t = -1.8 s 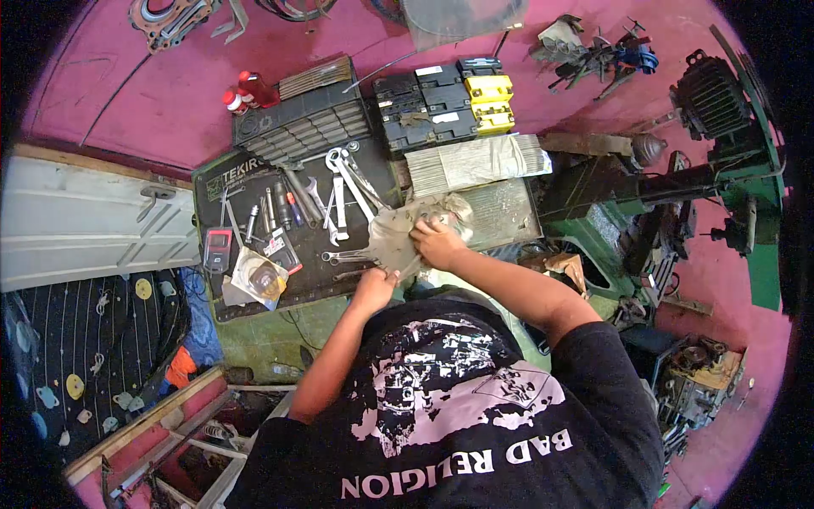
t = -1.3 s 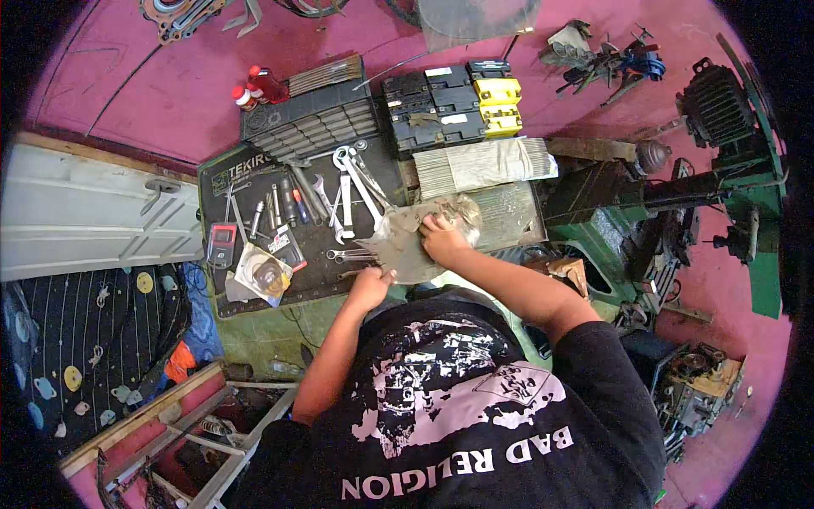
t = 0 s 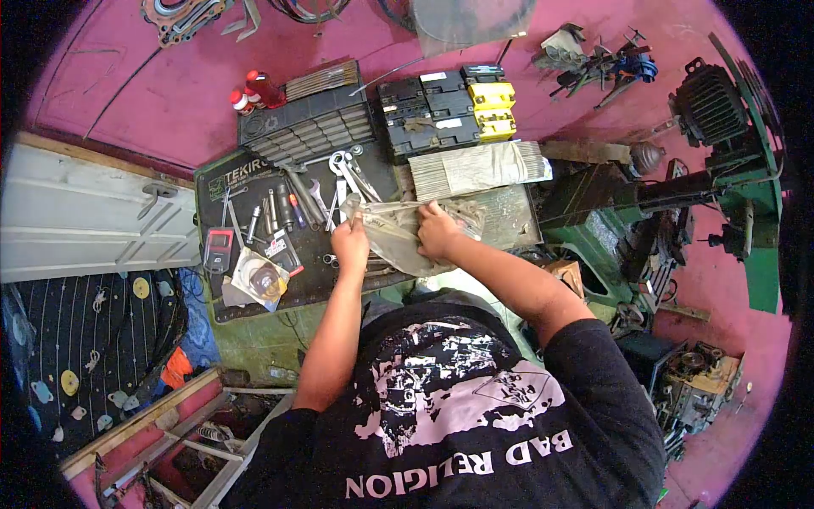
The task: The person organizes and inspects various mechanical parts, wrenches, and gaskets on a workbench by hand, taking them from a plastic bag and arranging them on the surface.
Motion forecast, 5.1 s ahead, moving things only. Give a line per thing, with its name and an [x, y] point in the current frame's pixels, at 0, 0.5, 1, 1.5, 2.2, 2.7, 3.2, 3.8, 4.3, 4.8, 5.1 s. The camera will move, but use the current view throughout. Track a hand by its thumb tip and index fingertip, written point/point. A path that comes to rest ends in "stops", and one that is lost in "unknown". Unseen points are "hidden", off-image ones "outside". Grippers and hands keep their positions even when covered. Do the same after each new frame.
crumpled plastic bag of parts: [415, 234] [430, 234] [431, 230] [454, 224] [470, 232] [455, 240] [452, 234] [456, 243] [462, 242] [454, 243] [455, 241]
left hand: [359, 212]/[358, 226] [397, 228]/[392, 228] [421, 236]/[421, 230] [459, 251]/[457, 238] [456, 231]/[457, 207] [471, 216]/[467, 213] [442, 264]/[437, 247] [441, 266]/[440, 279] [445, 259]/[412, 243] [442, 264]/[421, 244] [445, 262]/[423, 239]
right hand: [424, 252]/[432, 235] [442, 232]/[444, 220] [438, 221]/[436, 217] [471, 227]/[471, 221] [486, 227]/[493, 224] [464, 232]/[480, 213] [455, 208]/[467, 205] [463, 211]/[477, 208] [476, 224]/[465, 200] [471, 233]/[443, 207] [473, 242]/[453, 212]

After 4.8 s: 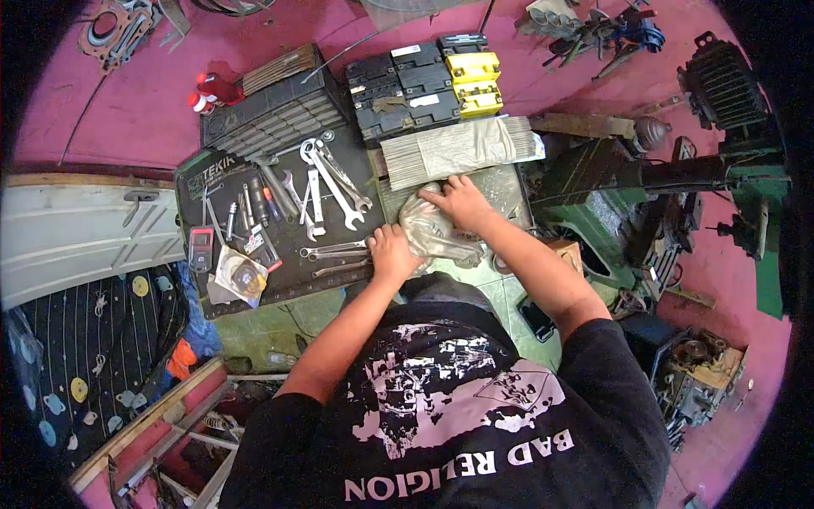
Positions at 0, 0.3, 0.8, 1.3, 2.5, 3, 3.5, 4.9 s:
crumpled plastic bag of parts: [434, 232] [434, 230] [420, 225] [417, 228] [373, 177] [388, 231] [388, 218] [396, 230]
left hand: [422, 255]/[398, 234] [425, 253]/[400, 229] [405, 246]/[388, 213] [408, 229]/[404, 236] [366, 201]/[355, 181] [373, 246]/[367, 231] [357, 207]/[349, 224] [390, 203]/[390, 219]
right hand: [453, 220]/[421, 194] [456, 230]/[431, 199] [445, 226]/[438, 188] [421, 206]/[438, 187] [400, 198]/[412, 149] [409, 245]/[421, 215] [411, 192]/[413, 201] [392, 234]/[415, 213]

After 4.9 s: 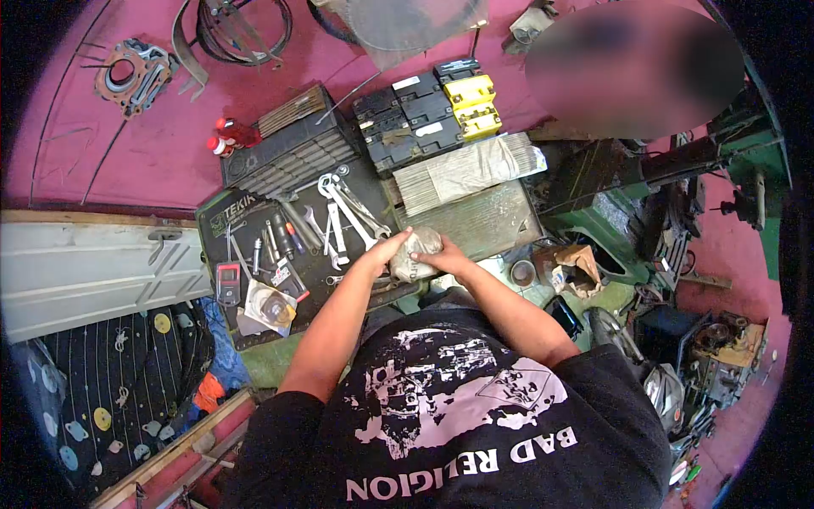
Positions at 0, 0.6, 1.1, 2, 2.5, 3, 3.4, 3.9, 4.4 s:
crumpled plastic bag of parts: [415, 253] [474, 238] [502, 213] stops
large silver combination wrench: [350, 216] [350, 216] [350, 216] [350, 216] [350, 216] [350, 216] [339, 226] [339, 243] [339, 243]
dull steel combination wrench: [362, 210] [362, 210] [362, 210] [362, 210] [362, 210] [362, 210] [351, 219] [353, 239] [353, 239]
left hand: [407, 229]/[408, 243] [465, 214]/[468, 228] [491, 197]/[491, 209] [492, 233]/[488, 203] [447, 261]/[442, 237] [342, 274]/[326, 256] [314, 253]/[312, 250] [302, 197]/[303, 185] [308, 203]/[310, 201]
right hand: [412, 257]/[431, 235] [487, 239]/[498, 220] [513, 207]/[511, 192] [498, 219]/[515, 190] [484, 230]/[489, 201] [353, 233]/[368, 215] [347, 260]/[359, 240] [334, 185]/[332, 171] [346, 191]/[346, 182]

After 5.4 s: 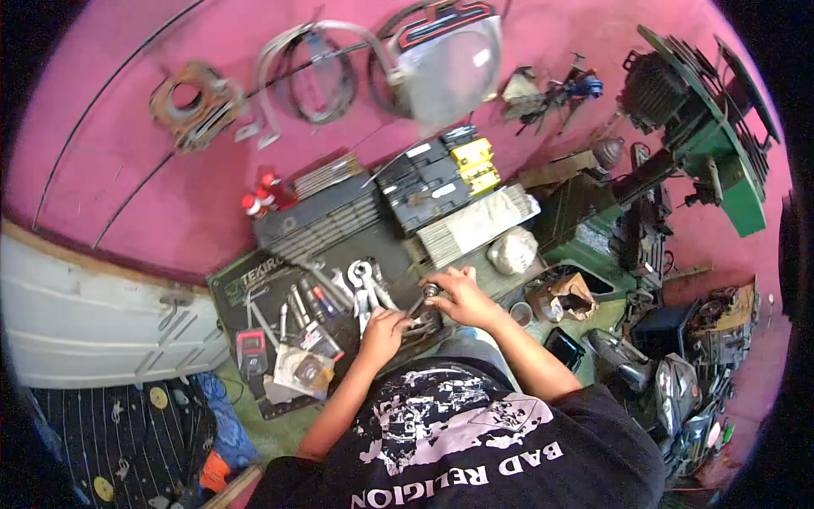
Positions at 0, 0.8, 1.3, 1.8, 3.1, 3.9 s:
small ratchet handle: [421, 302] [562, 71] [546, 92] hidden hidden hidden
long flat metal tool: hidden hidden hidden hidden [340, 322] [333, 351]
left hand: [406, 322]/[406, 317] [560, 78]/[555, 74] [542, 101]/[543, 93] [517, 200]/[509, 184] [337, 348]/[340, 351] [318, 349]/[330, 360]
right hand: [429, 303]/[424, 283] [575, 76]/[568, 60] [553, 97]/[553, 96] [559, 124]/[559, 105] [369, 341]/[371, 335] [342, 368]/[336, 368]

